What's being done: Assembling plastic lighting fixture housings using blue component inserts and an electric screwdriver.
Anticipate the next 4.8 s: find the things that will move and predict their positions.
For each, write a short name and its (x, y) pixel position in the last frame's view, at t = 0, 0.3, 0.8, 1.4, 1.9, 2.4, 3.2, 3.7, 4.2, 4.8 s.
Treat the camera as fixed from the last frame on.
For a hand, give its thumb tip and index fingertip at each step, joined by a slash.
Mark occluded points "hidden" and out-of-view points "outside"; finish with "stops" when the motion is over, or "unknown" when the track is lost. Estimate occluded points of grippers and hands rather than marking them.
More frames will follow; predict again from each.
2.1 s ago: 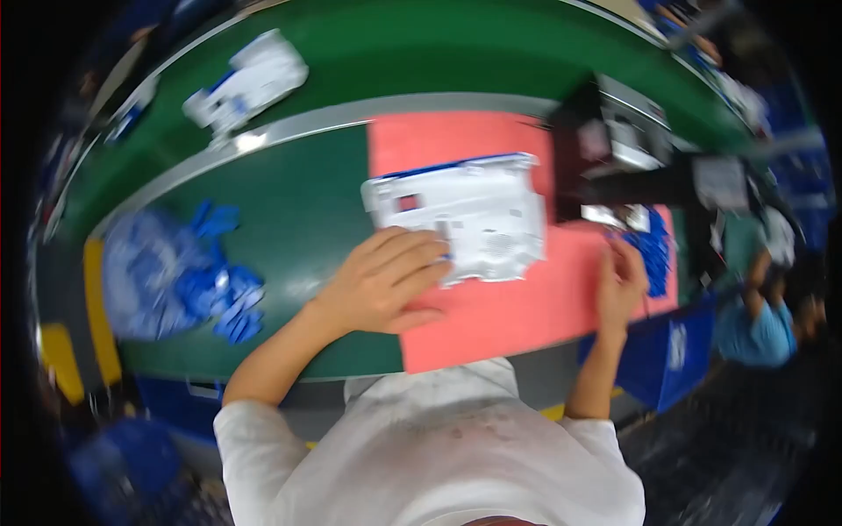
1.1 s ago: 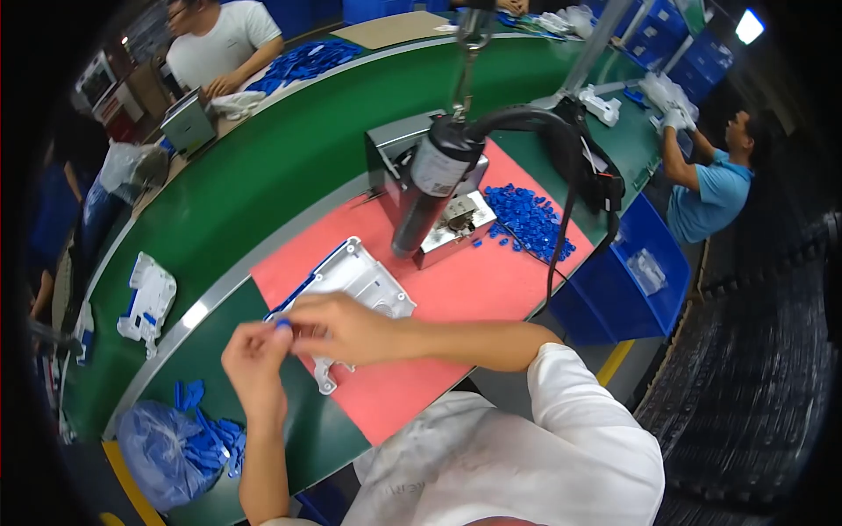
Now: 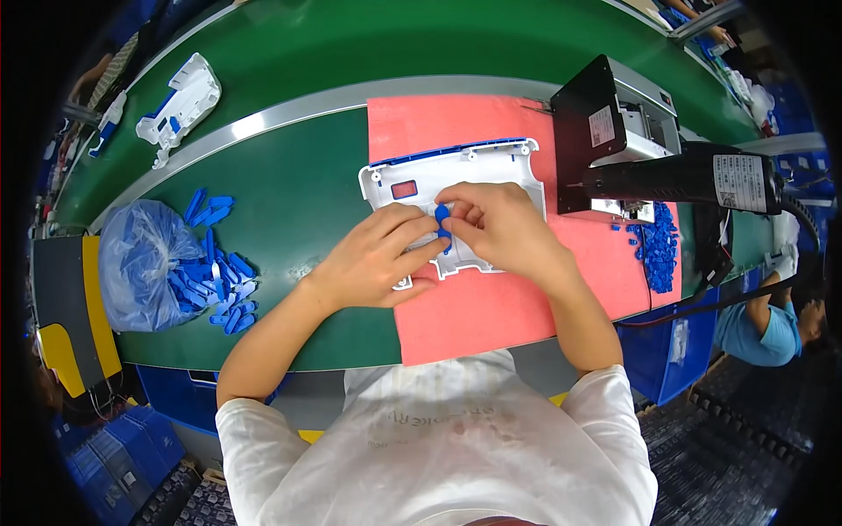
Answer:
black electric screwdriver: (684, 181) (684, 181) (676, 164) (734, 243) (702, 212) (555, 131) (517, 117) (641, 187) (681, 190) (574, 169)
long blue plastic insert: (443, 226) (445, 222) (443, 216) (444, 209) (451, 209) (449, 206) (435, 201) (430, 197) (438, 202) (448, 200)
left hand: (423, 282)/(443, 245) (427, 273)/(444, 242) (422, 263)/(443, 237) (415, 246)/(442, 224) (430, 252)/(450, 226) (433, 248)/(450, 223) (421, 244)/(434, 218) (408, 240)/(431, 211) (413, 238)/(437, 213) (427, 240)/(445, 216)
right hand: (452, 222)/(443, 204) (455, 216)/(445, 195) (611, 162)/(673, 143) (713, 201)/(745, 198) (691, 191)/(711, 165) (488, 119)/(539, 82) (442, 121)/(481, 82) (628, 153)/(674, 139) (650, 160)/(680, 153) (496, 157)/(544, 114)

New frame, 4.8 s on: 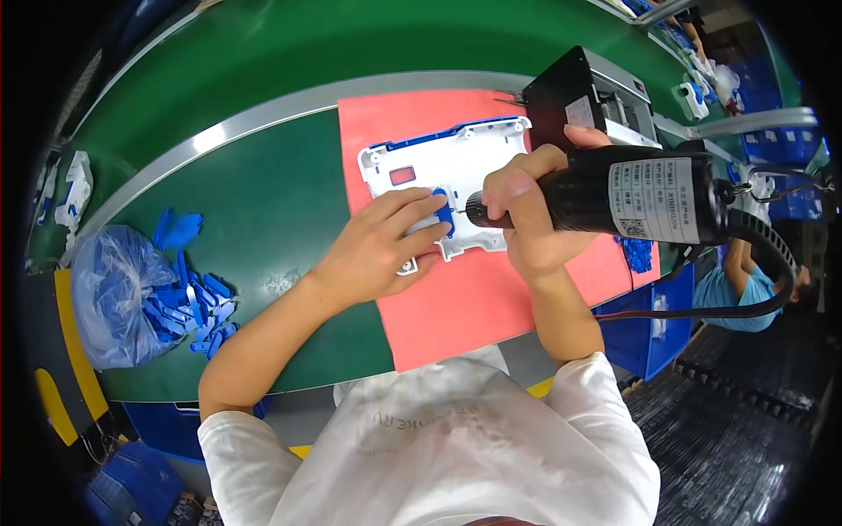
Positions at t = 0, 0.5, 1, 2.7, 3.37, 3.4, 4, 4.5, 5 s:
black electric screwdriver: (605, 195) (595, 188) (576, 208) (652, 232) (568, 172) (567, 173) (555, 199) (721, 241) (709, 248)
left hand: (424, 255)/(443, 229) (422, 255)/(439, 231) (421, 255)/(434, 231) (418, 259)/(435, 203) (425, 258)/(435, 208) (425, 258)/(435, 208) (420, 261)/(433, 208) (409, 256)/(426, 214) (419, 261)/(436, 216)
right hand: (506, 171)/(565, 119) (499, 163)/(564, 113) (479, 178)/(530, 132) (584, 197)/(651, 141) (471, 165)/(524, 106) (469, 166)/(521, 107) (440, 184)/(475, 143) (714, 203)/(745, 201) (684, 211)/(725, 197)

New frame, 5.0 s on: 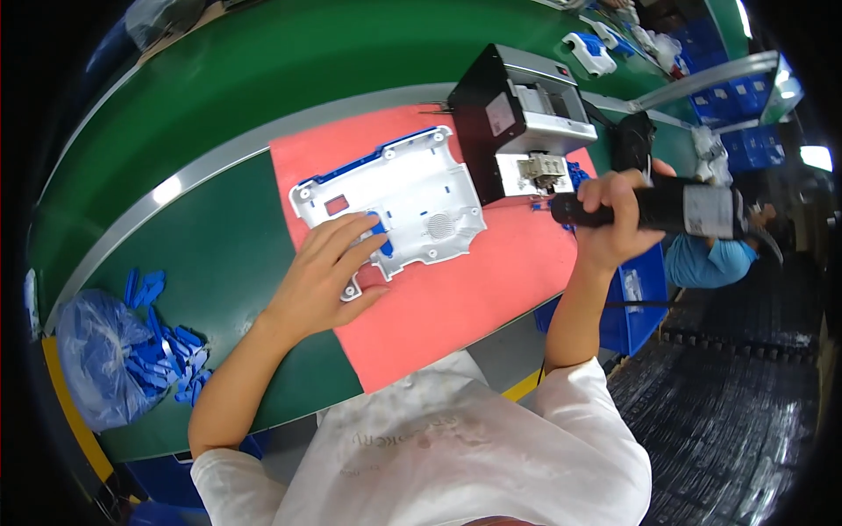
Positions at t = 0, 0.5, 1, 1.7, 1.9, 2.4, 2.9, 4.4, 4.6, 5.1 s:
white plastic housing with blue panel: (392, 206) (392, 206) (392, 206) (392, 206) (392, 206) (392, 204) (307, 56) (191, 78) stops
black electric screwdriver: (651, 208) (493, 226) (477, 232) (453, 263) (453, 265) (638, 233) (559, 171) (602, 142) stops
long blue plastic insert: (380, 234) (380, 234) (380, 234) (380, 234) (380, 234) (377, 228) hidden (158, 127) stops
left hand: (372, 286)/(378, 239) (384, 286)/(394, 250) (384, 288)/(393, 256) (379, 287)/(387, 245) (382, 285)/(384, 246) (375, 272)/(379, 244) (278, 110)/(269, 105) (162, 288)/(157, 264) (165, 285)/(157, 264) (151, 273)/(146, 266)
right hand: (615, 179)/(656, 154) (423, 225)/(467, 159) (413, 231)/(454, 168) (401, 251)/(431, 217) (398, 253)/(427, 216) (594, 249)/(611, 176) (450, 214)/(447, 149) (556, 201)/(560, 197) (559, 203)/(561, 205) (569, 206)/(569, 197)

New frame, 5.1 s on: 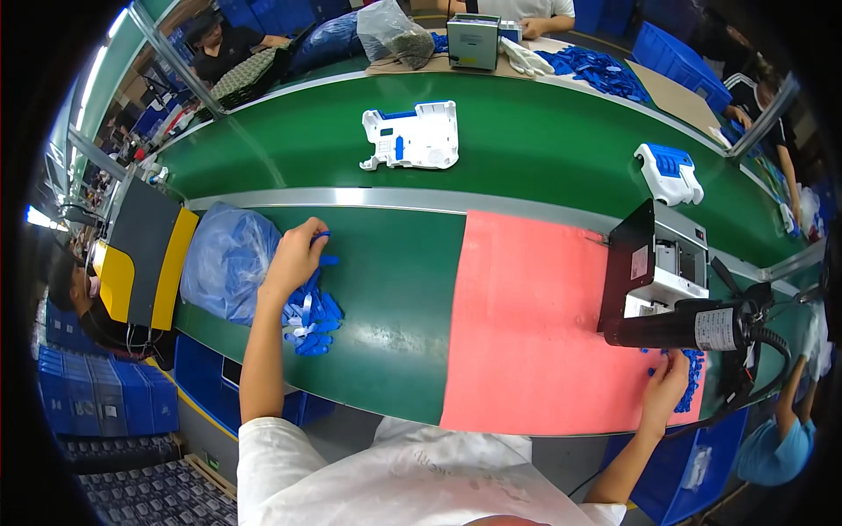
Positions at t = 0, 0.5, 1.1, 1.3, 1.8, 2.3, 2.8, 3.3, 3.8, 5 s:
white plastic housing with blue panel: (668, 174) (668, 174) (668, 174) (668, 174) (638, 152) (490, 210) (537, 289) (528, 324) (526, 331) (559, 311)
long blue plastic insert: (321, 234) (435, 254) (569, 164) hidden hidden hidden hidden (449, 298) (461, 320) (510, 338)
small blue plastic clip: hidden (574, 370) (544, 313) (538, 312) (536, 309) (586, 241) (525, 355) (534, 317) hidden hidden
left hand: (324, 240)/(323, 233) (440, 263)/(440, 251) (589, 167)/(585, 174) (622, 158)/(608, 163) (592, 117)/(576, 124) (377, 173)/(363, 195) (505, 252)/(519, 272) (468, 263)/(476, 279) (488, 321)/(469, 304) (503, 369)/(504, 295)
right hand: (665, 355)/(669, 348) (580, 371)/(570, 359) (540, 315)/(528, 304) (535, 314)/(523, 304) (532, 313)/(516, 305) (578, 241)/(572, 227) (511, 358)/(514, 339) (528, 323)/(524, 316) (514, 329)/(512, 322) (521, 328)/(518, 317)

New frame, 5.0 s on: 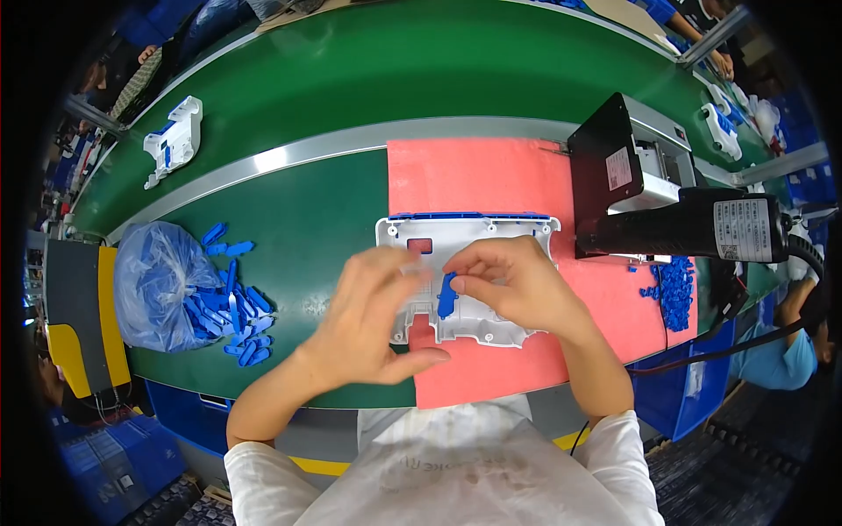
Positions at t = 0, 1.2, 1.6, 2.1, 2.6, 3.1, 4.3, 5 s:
black electric screwdriver: (691, 226) (747, 307) (748, 279) (738, 290) (746, 277) (744, 274) (743, 291) (773, 328)
long blue plastic insert: (447, 295) (450, 290) (482, 271) (484, 272) (484, 270) (483, 270) hidden (485, 270)
left hand: (443, 344)/(419, 246) (431, 333)/(450, 304) (467, 313)/(483, 286) stops
right hand: (459, 279)/(452, 265) (734, 264)/(779, 258) (720, 231)/(758, 223) (710, 250)/(746, 240) (724, 236)/(757, 227) (716, 235)/(753, 221) (695, 256)/(747, 231) (768, 286)/(806, 273)

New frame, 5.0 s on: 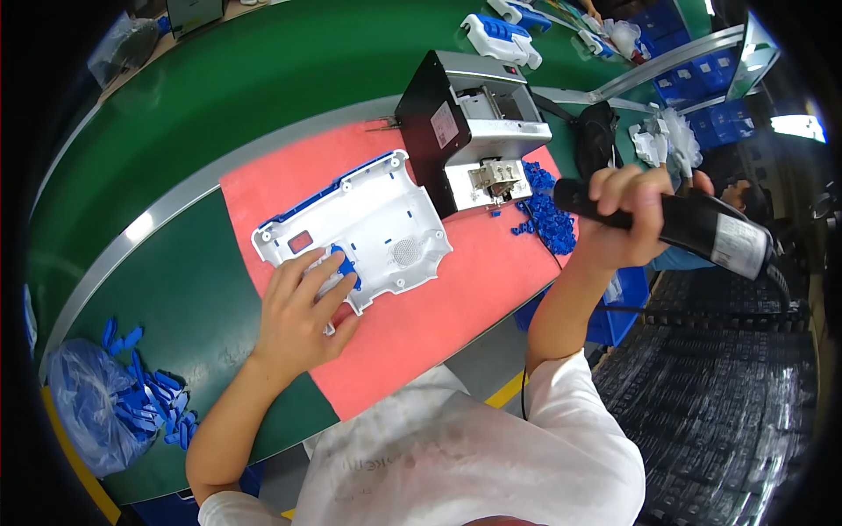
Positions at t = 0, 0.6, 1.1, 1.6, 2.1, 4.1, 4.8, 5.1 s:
black electric screwdriver: (664, 221) (649, 199) (612, 186) (452, 199) (430, 200) (644, 200) (552, 231) (460, 204)
left hand: (346, 314)/(348, 281) (344, 311)/(347, 281) (344, 314)/(348, 281) (357, 311)/(353, 279) (359, 313)/(353, 281) (345, 310)/(347, 274) (352, 309)/(348, 242) (352, 314)/(353, 258)
right hand: (645, 184)/(688, 159) (635, 163)/(671, 147) (569, 164)/(611, 131) (370, 187)/(438, 104) (357, 190)/(413, 105) (621, 161)/(661, 147) (497, 212)/(560, 126) (369, 203)/(411, 123)

